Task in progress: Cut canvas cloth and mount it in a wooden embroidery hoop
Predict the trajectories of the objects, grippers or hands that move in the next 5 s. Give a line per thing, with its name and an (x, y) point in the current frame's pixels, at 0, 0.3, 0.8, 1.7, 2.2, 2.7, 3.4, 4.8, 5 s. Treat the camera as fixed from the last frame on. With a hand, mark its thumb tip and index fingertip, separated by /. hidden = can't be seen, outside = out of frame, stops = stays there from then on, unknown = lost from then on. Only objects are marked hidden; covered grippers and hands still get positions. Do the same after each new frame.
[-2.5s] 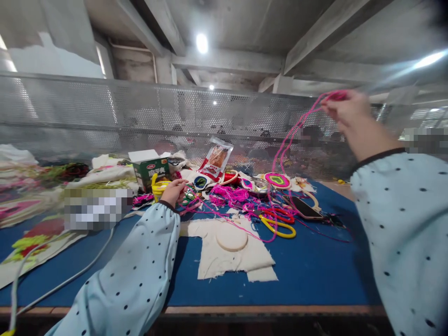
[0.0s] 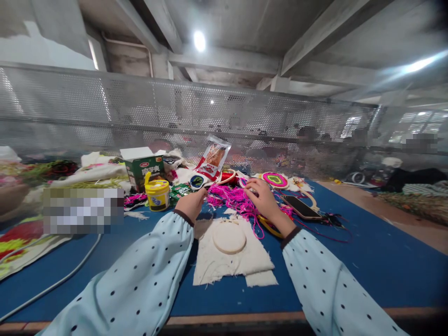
pink punch needle pen: (204, 189) (200, 188) (202, 189) (204, 189) (200, 194) (195, 202) stops
strand of pink yarn: (251, 207) (254, 210) (253, 209) (252, 209) (233, 213) (223, 216) (224, 217) (254, 213) (257, 209)
left hand: (202, 198)/(206, 197) (199, 196)/(202, 195) (199, 200)/(204, 199) (200, 199)/(205, 198) (211, 200)/(213, 202) (220, 209)/(223, 209) (224, 211)/(220, 213) stops
right hand: (247, 189)/(246, 191) (251, 187)/(250, 191) (247, 189)/(246, 194) (247, 191)/(246, 194) (232, 201)/(232, 204) (225, 208)/(225, 210) (225, 209)/(224, 212) (278, 186)/(276, 189) (294, 186)/(291, 189)

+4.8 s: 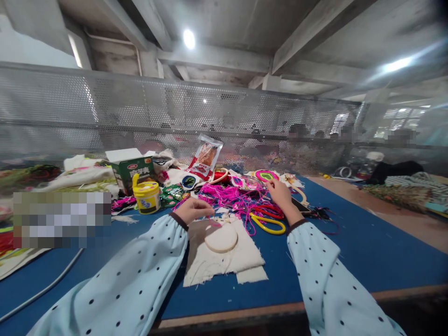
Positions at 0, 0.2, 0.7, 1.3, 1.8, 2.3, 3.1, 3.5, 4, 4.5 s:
strand of pink yarn: (246, 211) (250, 207) (251, 208) (223, 219) (216, 217) (218, 221) (217, 222) (215, 225) (218, 222) (216, 226)
left hand: (215, 212)/(212, 216) (214, 212)/(212, 216) (215, 211)/(212, 215) (215, 208)/(211, 213) (212, 201)/(211, 204) (210, 203)/(211, 205) (210, 206)/(209, 207) (210, 206)/(210, 205) (209, 206)/(209, 207) (210, 211)/(209, 210)
right hand: (269, 183)/(267, 186) (284, 183)/(281, 186) (290, 184)/(287, 186) (231, 188)/(227, 185) (213, 205)/(216, 206) (219, 202)/(218, 203) (218, 206)/(215, 206) (215, 213)/(213, 215) (220, 207)/(218, 208) (217, 214)/(214, 215)

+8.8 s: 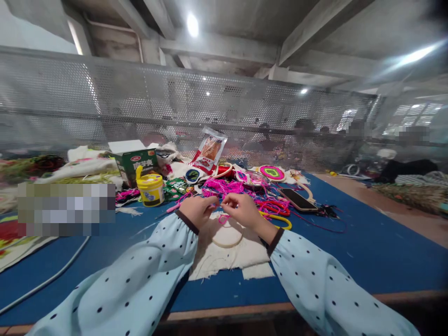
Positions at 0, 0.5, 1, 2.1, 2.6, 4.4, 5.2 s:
strand of pink yarn: (223, 218) (222, 219) (222, 221) (232, 176) (233, 173) (236, 170) (256, 161)
left hand: (214, 207)/(216, 206) (214, 208)/(217, 207) (214, 207)/(215, 206) (237, 150)/(234, 152) (233, 131)/(238, 130) (234, 133)/(238, 133) (244, 135)/(244, 137)
right hand: (223, 207)/(223, 207) (224, 208)/(224, 209) (222, 211)/(221, 214) (230, 191)/(231, 192) (234, 188)/(230, 183) (236, 188)/(234, 188) (261, 178)/(261, 177)

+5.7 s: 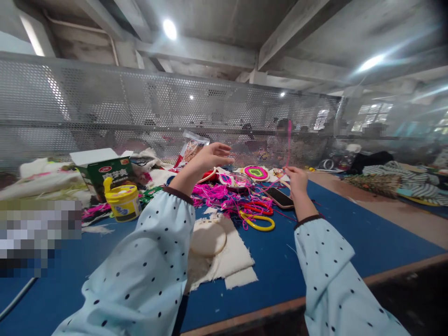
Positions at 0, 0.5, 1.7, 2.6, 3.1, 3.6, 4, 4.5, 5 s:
pink punch needle pen: hidden (154, 218) (166, 193) (155, 176) (170, 182) (171, 187) stops
strand of pink yarn: (289, 145) (263, 152) (253, 160) (220, 188) (219, 184) (216, 197) stops
left hand: (234, 161)/(233, 152) (202, 208)/(195, 214) (167, 189)/(162, 193) (148, 172)/(155, 174) (169, 189)/(167, 167) (171, 179)/(165, 182) (174, 179)/(169, 185) (174, 178)/(175, 182) (173, 178)/(174, 182)
right hand: (285, 168)/(282, 168) (279, 176)/(278, 175) (271, 177)/(270, 178) (270, 176)/(268, 177) (261, 177)/(259, 179) (244, 195)/(241, 198) stops

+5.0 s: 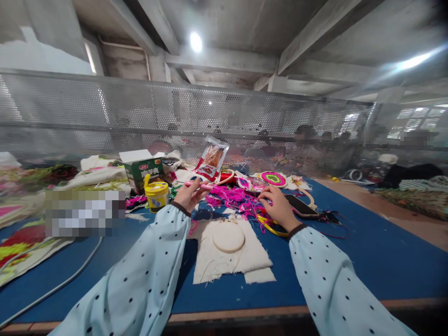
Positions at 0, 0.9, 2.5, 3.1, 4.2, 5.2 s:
pink punch needle pen: (200, 187) (210, 192) (222, 205) (218, 198) (218, 201) (212, 196)
strand of pink yarn: (237, 197) (238, 207) (238, 212) (237, 208) stops
left hand: (201, 178)/(202, 182) (215, 187)/(206, 187) (233, 206)/(223, 206) (224, 195)/(218, 198) (226, 195)/(218, 203) (219, 191)/(211, 196)
right hand: (262, 198)/(259, 202) (254, 207)/(250, 209) (245, 212)/(243, 215) (246, 211)/(243, 207) (244, 212)/(247, 214) (247, 211)/(249, 214)

